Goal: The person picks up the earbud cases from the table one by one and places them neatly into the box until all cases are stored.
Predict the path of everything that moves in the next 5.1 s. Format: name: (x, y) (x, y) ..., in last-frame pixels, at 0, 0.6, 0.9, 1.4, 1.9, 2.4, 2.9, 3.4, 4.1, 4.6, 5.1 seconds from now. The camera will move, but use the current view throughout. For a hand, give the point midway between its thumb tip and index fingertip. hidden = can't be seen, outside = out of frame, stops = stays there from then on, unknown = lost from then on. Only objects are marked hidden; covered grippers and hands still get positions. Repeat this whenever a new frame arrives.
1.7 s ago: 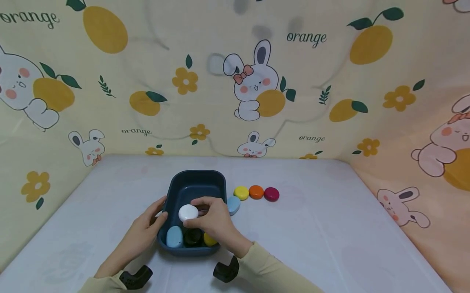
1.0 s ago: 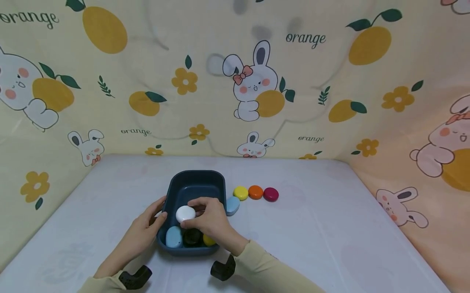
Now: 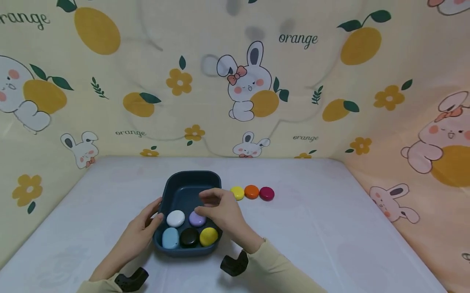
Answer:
magenta round earbud case: (267, 193) (267, 193) (267, 193) (267, 193) (267, 193) (267, 193) (267, 194) (268, 193) (269, 191) (272, 184) (263, 180)
right hand: (202, 202) (268, 180) (273, 186) (272, 193) (271, 192) (270, 192) (270, 192) (271, 192) (272, 190) (276, 185) (266, 180)

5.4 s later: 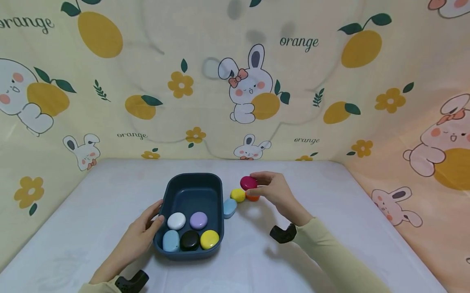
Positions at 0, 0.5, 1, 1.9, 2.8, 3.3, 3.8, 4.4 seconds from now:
magenta round earbud case: (248, 183) (215, 189) (211, 195) (210, 196) (215, 198) (210, 209) stops
right hand: (252, 184) (220, 188) (214, 193) (213, 195) (218, 196) (233, 186) (253, 181) (260, 185)

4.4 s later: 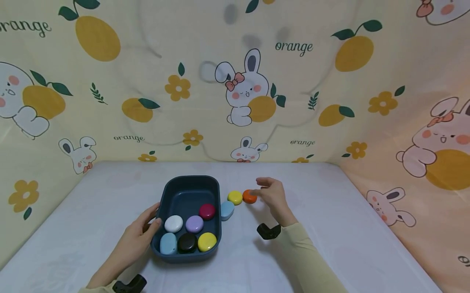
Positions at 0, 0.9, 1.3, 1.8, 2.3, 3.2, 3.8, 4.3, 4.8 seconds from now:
orange round earbud case: (250, 196) (249, 196) (248, 196) (249, 197) (250, 197) (249, 193) (245, 193) (239, 193) (233, 193)
right hand: (257, 187) (253, 192) (252, 194) (252, 198) (252, 197) (251, 195) (247, 193) (241, 192) (234, 192)

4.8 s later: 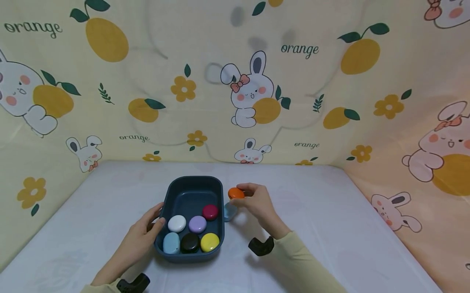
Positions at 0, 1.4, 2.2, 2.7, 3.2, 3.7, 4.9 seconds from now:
orange round earbud case: (236, 194) (207, 198) (203, 199) (201, 203) (205, 196) stops
right hand: (237, 193) (209, 198) (206, 199) (207, 199) (228, 188) (244, 189) (241, 197)

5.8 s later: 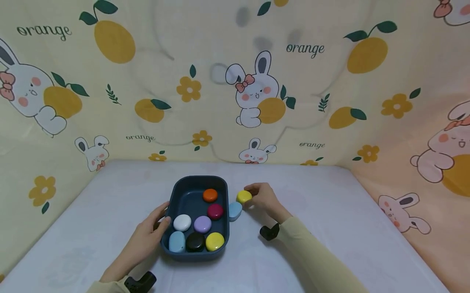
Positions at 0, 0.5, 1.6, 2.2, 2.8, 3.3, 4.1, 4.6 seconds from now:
yellow round earbud case: (245, 197) (246, 190) (231, 193) (217, 195) (206, 198) (204, 200) (199, 208) (199, 208)
right hand: (248, 197) (251, 191) (234, 193) (221, 194) (210, 198) (208, 202) (233, 192) (243, 200)

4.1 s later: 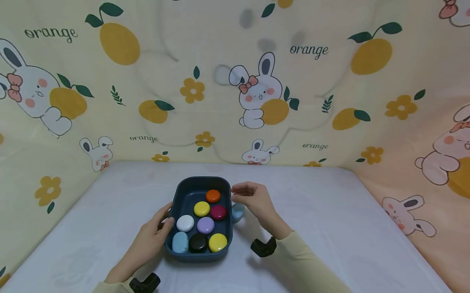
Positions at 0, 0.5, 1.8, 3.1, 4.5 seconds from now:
light blue oval earbud case: (237, 212) (237, 212) (238, 210) (239, 210) (245, 195)
right hand: (236, 193) (246, 201) (240, 209) (239, 212) (247, 194)

